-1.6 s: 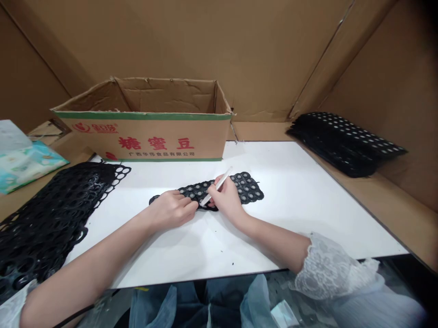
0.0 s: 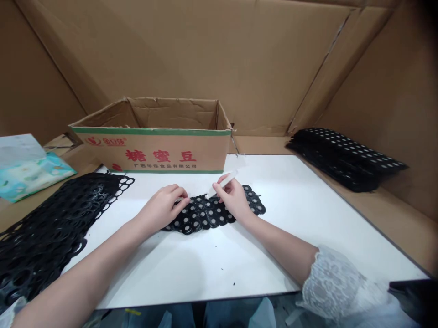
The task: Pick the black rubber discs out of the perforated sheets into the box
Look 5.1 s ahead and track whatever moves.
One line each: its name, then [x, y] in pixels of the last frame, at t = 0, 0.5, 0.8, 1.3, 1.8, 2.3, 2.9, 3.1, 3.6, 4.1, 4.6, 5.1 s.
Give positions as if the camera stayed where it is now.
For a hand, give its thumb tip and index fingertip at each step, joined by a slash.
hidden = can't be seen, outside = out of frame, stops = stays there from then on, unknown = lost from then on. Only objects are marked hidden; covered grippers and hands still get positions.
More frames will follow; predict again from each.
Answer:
white pen-shaped tool: [224, 182] [223, 190] [223, 190] [221, 191] [221, 190] [221, 191] [221, 191] [220, 192] [219, 192] [220, 192] [219, 198] [226, 200]
left hand: [188, 199]/[188, 200] [195, 218]/[199, 211] [200, 229]/[199, 212] [204, 231]/[197, 211] [200, 233]/[191, 211] [201, 221]/[192, 211] [190, 218]/[190, 213] [193, 218]/[191, 214] [188, 214]/[187, 213] [189, 213]/[185, 216] [195, 209]/[196, 198] [190, 206]/[194, 200]
right hand: [217, 184]/[219, 184] [214, 188]/[215, 190] [215, 188]/[216, 191] [214, 188]/[215, 192] [213, 189]/[215, 192] [212, 189]/[215, 193] [213, 189]/[214, 193] [212, 190]/[214, 193] [211, 190]/[213, 194] [211, 190]/[213, 194] [209, 195]/[213, 199] [210, 198]/[216, 206]

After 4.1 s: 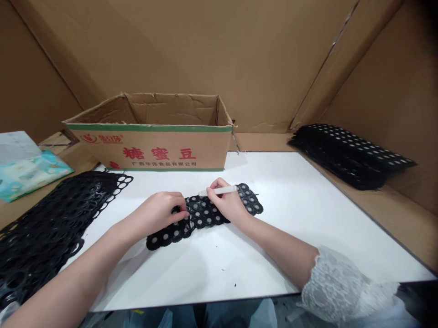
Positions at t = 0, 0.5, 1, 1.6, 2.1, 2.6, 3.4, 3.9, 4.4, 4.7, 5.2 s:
black perforated rubber sheet: [204, 213] [204, 214] [202, 215] [201, 209] [202, 210] [203, 218] [198, 211] [196, 213] [197, 214] [198, 208] [197, 207]
white pen-shaped tool: [220, 190] [218, 197] [226, 199] [226, 198] [225, 198] [219, 206] [221, 198] [220, 200] [214, 205] [222, 195] [223, 202]
left hand: [188, 212]/[185, 215] [195, 208]/[195, 197] [189, 205]/[193, 199] [186, 200]/[187, 195] [189, 197]/[193, 195] [193, 202]/[188, 210] [189, 202]/[184, 205] [188, 203]/[186, 211] [192, 205]/[193, 211] [193, 200]/[194, 206] [194, 200]/[193, 201]
right hand: [211, 189]/[212, 193] [209, 194]/[213, 198] [209, 197]/[216, 205] [211, 194]/[218, 203] [209, 192]/[212, 202] [202, 197]/[208, 206] [204, 197]/[208, 212] [202, 196]/[209, 211] [199, 200]/[205, 210] [205, 190]/[213, 201] [204, 203]/[213, 214]

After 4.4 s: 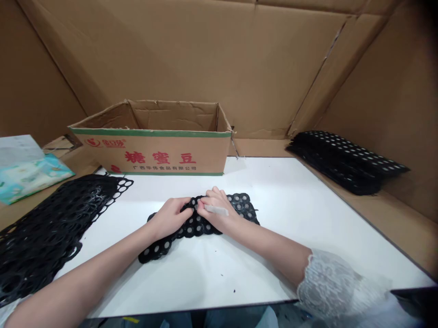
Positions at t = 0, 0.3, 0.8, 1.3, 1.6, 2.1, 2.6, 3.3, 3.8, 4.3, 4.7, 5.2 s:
black perforated rubber sheet: [197, 218] [198, 211] [197, 211] [195, 217] [195, 215] [195, 209] [190, 210] [189, 210] [187, 217] [193, 210] stops
white pen-shaped tool: [214, 209] [222, 199] [223, 206] [221, 211] [217, 211] [219, 206] [222, 213] [212, 222] [224, 198] [224, 200] [225, 197] [218, 208]
left hand: [192, 209]/[193, 215] [194, 204]/[194, 209] [194, 203]/[193, 204] [193, 217]/[187, 220] [194, 214]/[190, 219] [194, 210]/[196, 209] [190, 224]/[198, 211] [188, 224]/[193, 219] [191, 219]/[193, 215] [191, 204]/[193, 192] [192, 198]/[192, 202] [192, 202]/[189, 207]
right hand: [199, 204]/[205, 214] [206, 194]/[213, 205] [204, 207]/[213, 218] [201, 208]/[210, 219] [201, 208]/[207, 216] [202, 203]/[209, 213] [204, 212]/[211, 224] [195, 217]/[199, 227] [208, 194]/[212, 209] [206, 195]/[211, 210] [208, 191]/[211, 205] [200, 196]/[205, 207]

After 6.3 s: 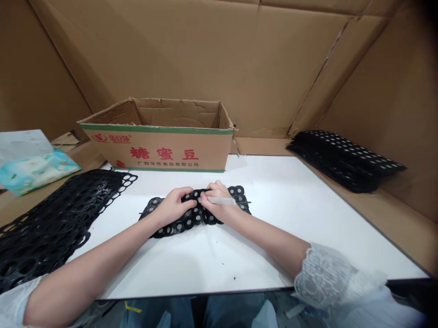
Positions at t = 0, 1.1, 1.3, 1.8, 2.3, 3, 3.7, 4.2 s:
left hand: [196, 201]/[191, 203] [197, 208]/[189, 201] [195, 214]/[184, 206] [194, 209]/[186, 212] [194, 205]/[195, 210] [198, 202]/[201, 201] [185, 204]/[179, 188] [187, 218]/[190, 212]
right hand: [202, 196]/[208, 207] [205, 199]/[210, 208] [202, 203]/[208, 210] [200, 208]/[206, 212] [202, 201]/[209, 207] [203, 195]/[206, 199] [207, 199]/[214, 207] [204, 201]/[207, 203]

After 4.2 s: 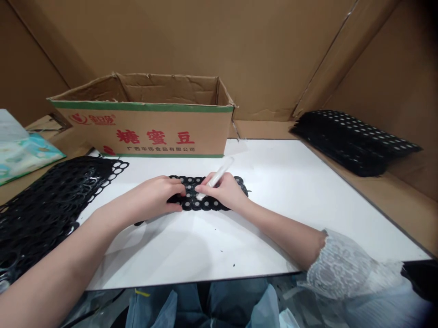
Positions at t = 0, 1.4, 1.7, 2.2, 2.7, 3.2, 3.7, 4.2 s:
left hand: [183, 205]/[186, 200] [189, 198]/[186, 201] [188, 198]/[185, 202] [190, 198]/[185, 202] [187, 195]/[189, 191] [194, 200]/[192, 199] [196, 200]/[191, 203] [194, 196]/[191, 199]
right hand: [200, 188]/[203, 189] [207, 185]/[211, 183] [207, 184]/[212, 181] [206, 186]/[211, 184] [205, 189]/[209, 187] [213, 183]/[216, 183] [214, 184]/[216, 184] [210, 188]/[213, 187]

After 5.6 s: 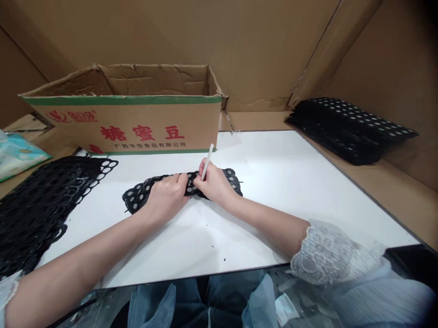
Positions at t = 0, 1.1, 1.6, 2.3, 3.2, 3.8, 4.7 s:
black perforated rubber sheet: [183, 187] [181, 191] [179, 191] [177, 194] [181, 192] [178, 192] [176, 191]
white pen-shaped tool: [207, 164] [213, 169] [213, 170] [216, 170] [218, 169] [216, 177] [221, 170]
left hand: [186, 190]/[183, 186] [169, 181]/[156, 179] [175, 175]/[173, 173] [185, 175]/[185, 180] [185, 174]/[186, 179] [187, 184]/[184, 184] [181, 181]/[180, 181]
right hand: [200, 178]/[201, 175] [200, 171]/[206, 177] [200, 168]/[205, 176] [200, 168]/[204, 178] [200, 173]/[207, 187] [196, 177]/[203, 189] [204, 167]/[209, 180]

